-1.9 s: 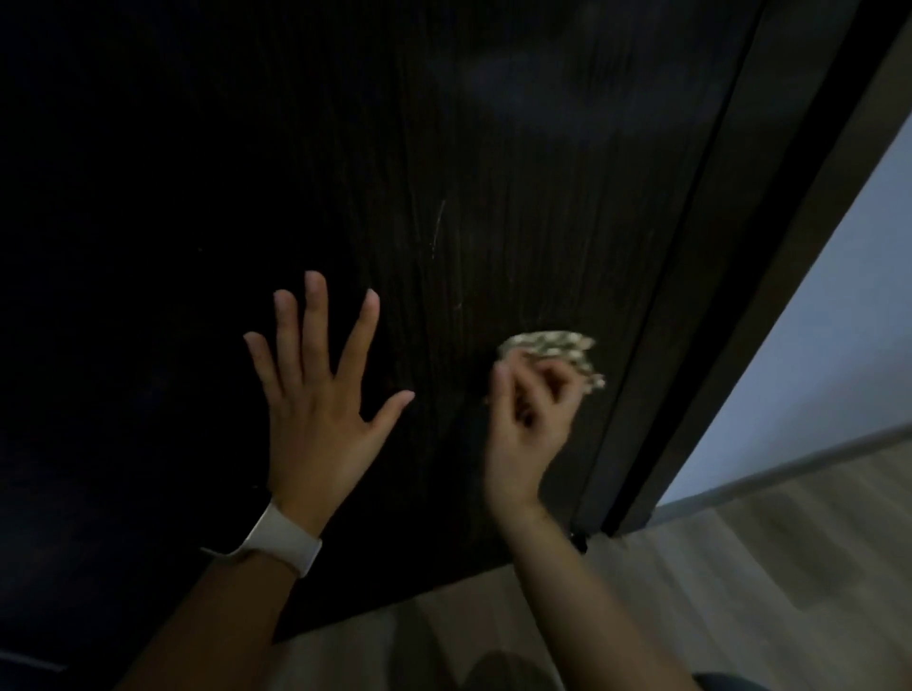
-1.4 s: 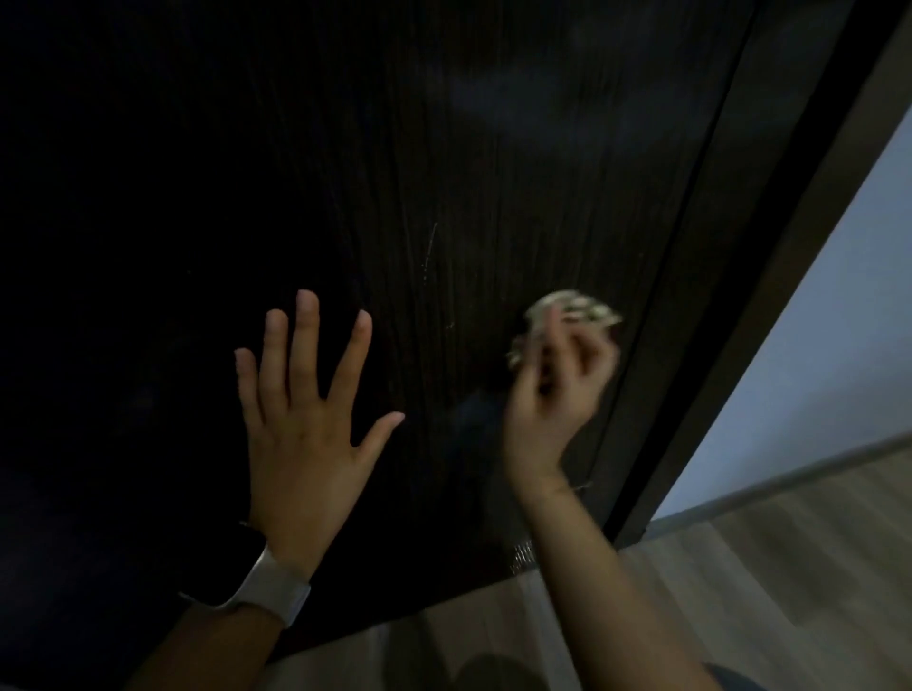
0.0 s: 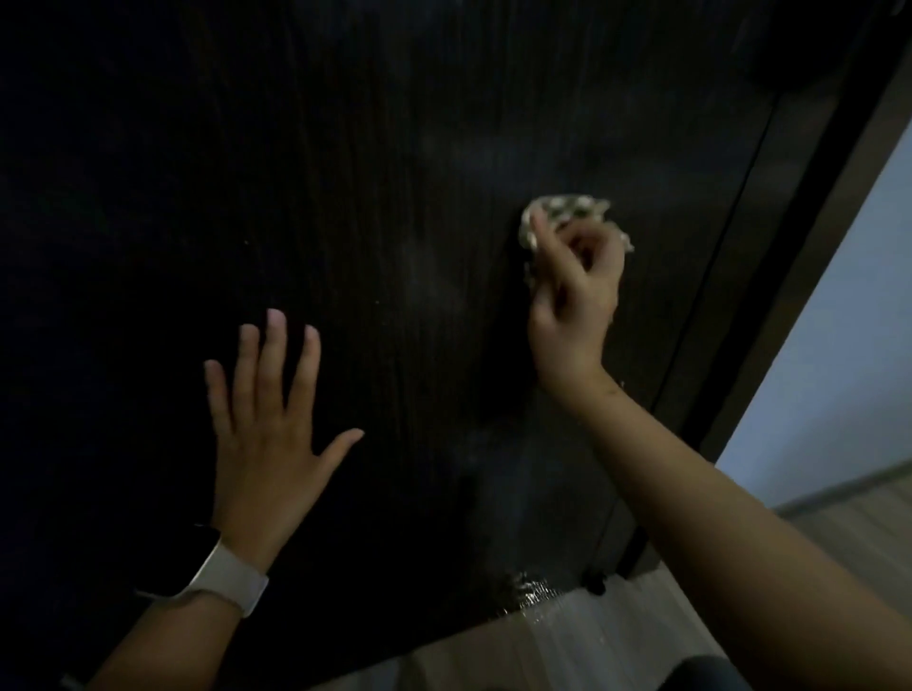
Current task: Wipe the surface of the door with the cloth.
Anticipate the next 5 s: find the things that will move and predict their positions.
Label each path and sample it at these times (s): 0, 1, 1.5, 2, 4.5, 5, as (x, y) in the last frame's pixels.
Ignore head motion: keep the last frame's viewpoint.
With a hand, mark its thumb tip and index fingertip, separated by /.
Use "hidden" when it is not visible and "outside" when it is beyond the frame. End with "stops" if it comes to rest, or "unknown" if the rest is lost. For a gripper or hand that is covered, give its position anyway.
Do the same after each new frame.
checkered cloth: (570, 232) (476, 467) (524, 402) (579, 458) hidden (653, 479)
left hand: (354, 430)/(298, 318) (373, 496)/(364, 400) (412, 474)/(419, 400) (455, 505)/(466, 454) (544, 511)/(583, 468) (543, 512)/(583, 469)
right hand: (553, 276)/(535, 215) (447, 487)/(432, 473) (515, 431)/(491, 399) (559, 490)/(562, 449) unknown

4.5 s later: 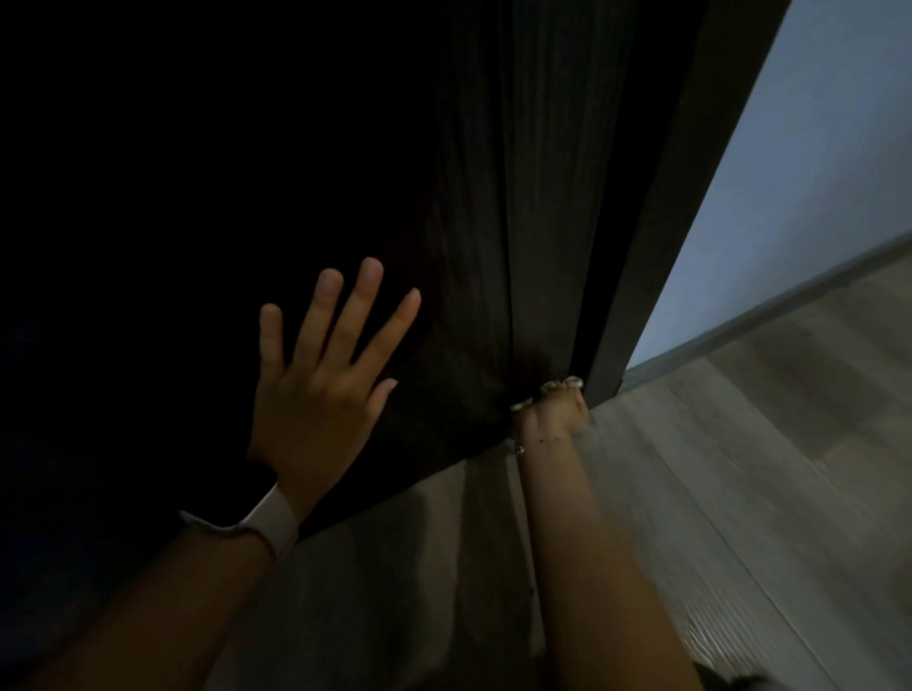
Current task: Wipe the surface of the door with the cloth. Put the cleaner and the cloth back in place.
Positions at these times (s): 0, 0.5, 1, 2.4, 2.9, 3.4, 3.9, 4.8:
checkered cloth: hidden (573, 281) (547, 357) (136, 563) outside outside outside hidden
left hand: (381, 369)/(402, 286) (370, 375)/(398, 287) (364, 379)/(401, 285) outside outside outside outside unknown

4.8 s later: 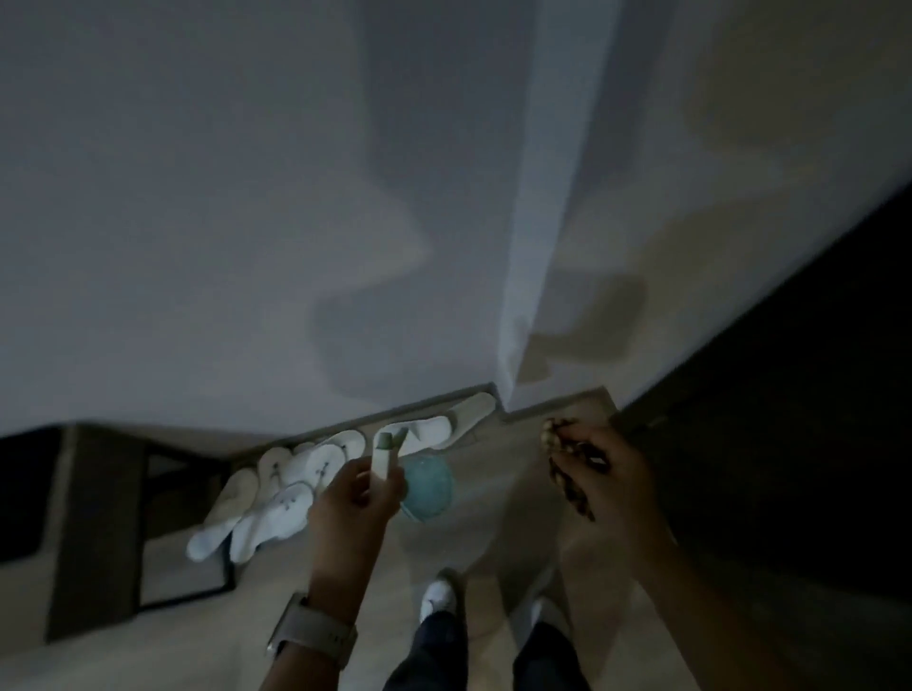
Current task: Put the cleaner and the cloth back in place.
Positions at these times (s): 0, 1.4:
checkered cloth: (570, 467) outside
spray bottle of blue-green cleaner: (413, 479) outside
left hand: (398, 472)/(394, 470) outside
right hand: (549, 452)/(550, 439) outside

